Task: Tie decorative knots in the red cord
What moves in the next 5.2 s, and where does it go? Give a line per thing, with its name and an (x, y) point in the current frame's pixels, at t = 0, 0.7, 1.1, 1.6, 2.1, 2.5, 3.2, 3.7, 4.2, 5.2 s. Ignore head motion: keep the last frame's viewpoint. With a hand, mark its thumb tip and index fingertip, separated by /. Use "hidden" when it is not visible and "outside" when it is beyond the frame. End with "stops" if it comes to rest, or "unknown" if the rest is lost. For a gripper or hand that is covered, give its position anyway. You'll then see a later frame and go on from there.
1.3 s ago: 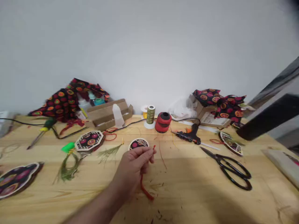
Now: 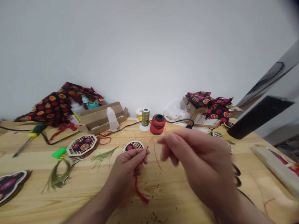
red cord: hidden (137, 178) (136, 177) (138, 177) (155, 148) (167, 161) (144, 166) (142, 166) (143, 172) (143, 167)
right hand: (179, 142)/(177, 159) (150, 147)/(150, 153) (151, 143)/(147, 150) (148, 149)/(149, 152) (160, 136)/(159, 141) (170, 129)/(171, 133) (153, 145)/(147, 143) (150, 146)/(146, 147) (147, 151)/(147, 153) (149, 147)/(147, 151)

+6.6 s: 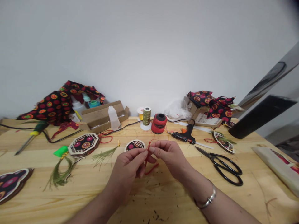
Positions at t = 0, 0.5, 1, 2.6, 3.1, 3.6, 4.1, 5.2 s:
red cord: (146, 166) (144, 165) (144, 165) (165, 140) (149, 148) (148, 150) (148, 156) (145, 163)
left hand: (149, 151)/(152, 155) (149, 150)/(151, 153) (148, 149)/(150, 151) (160, 197)/(154, 200) (150, 152)/(149, 147) (150, 153)/(149, 148) (144, 145)/(145, 147) (143, 146)/(144, 147)
right hand: (150, 149)/(150, 152) (151, 147)/(149, 151) (151, 148)/(151, 147) (169, 130)/(170, 138) (149, 150)/(148, 152) (148, 151)/(148, 154) (151, 147)/(150, 149) (159, 140)/(154, 137)

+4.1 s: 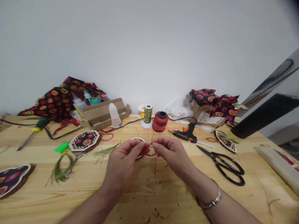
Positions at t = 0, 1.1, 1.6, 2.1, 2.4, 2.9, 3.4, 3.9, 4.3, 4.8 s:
red cord: (149, 154) (146, 161) (144, 160) (142, 162) (146, 163) (147, 161) (148, 159) (149, 156) (150, 156) (152, 150)
left hand: (145, 143)/(146, 144) (143, 144)/(145, 145) (143, 144)/(145, 146) (144, 144)/(145, 147) (145, 143)/(146, 144) (148, 147)/(147, 147) (148, 146)/(147, 146) (145, 144)/(145, 146) (139, 140)/(141, 145) (138, 140)/(137, 146)
right hand: (152, 145)/(151, 147) (161, 138)/(155, 135) (151, 148)/(152, 153) (152, 146)/(154, 152) (148, 152)/(147, 152) (147, 153)/(144, 154) (148, 153)/(145, 154) (154, 159)/(152, 161) (159, 157)/(157, 159) (170, 144)/(168, 146)

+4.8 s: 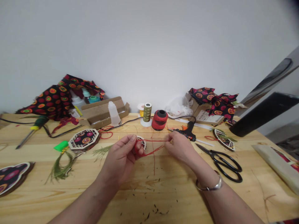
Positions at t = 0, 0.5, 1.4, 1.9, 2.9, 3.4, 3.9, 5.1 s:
red cord: (151, 148) (150, 156) (148, 153) (149, 150) stops
left hand: (137, 138)/(136, 144) (147, 144)/(149, 148) (143, 141)/(149, 143) (151, 148)/(152, 151) (150, 146)/(151, 149) (150, 147)/(151, 149) (148, 145)/(151, 148) (148, 144)/(151, 148)
right hand: (170, 143)/(167, 145) (159, 137)/(151, 136) (150, 146)/(150, 152) (151, 143)/(152, 148) (151, 146)/(151, 149) (151, 145)/(152, 150) (150, 146)/(151, 150) (151, 146)/(150, 148)

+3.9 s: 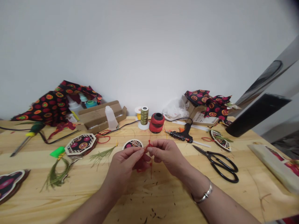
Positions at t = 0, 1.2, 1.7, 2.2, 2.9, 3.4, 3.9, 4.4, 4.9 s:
right hand: (147, 149)/(148, 153) (148, 149)/(147, 151) (148, 149)/(147, 150) (148, 149)/(147, 152) (149, 148)/(147, 153) (149, 147)/(146, 148) (147, 148)/(145, 151) (148, 147)/(145, 151) (151, 144)/(149, 144)

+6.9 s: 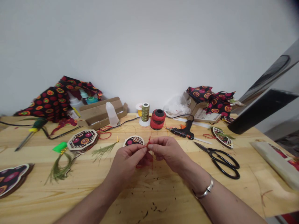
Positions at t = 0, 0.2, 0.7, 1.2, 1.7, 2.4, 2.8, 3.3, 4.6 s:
red cord: (147, 150) (147, 150) (147, 150) (148, 152) (149, 152) (150, 151) (144, 156) (145, 152) (145, 153)
left hand: (149, 147)/(152, 151) (149, 147)/(152, 152) (147, 146)/(150, 150) (147, 144)/(148, 146) (147, 146)/(149, 148) (148, 147)/(150, 151) (141, 142)/(144, 143) (147, 144)/(147, 145) (147, 145)/(149, 147)

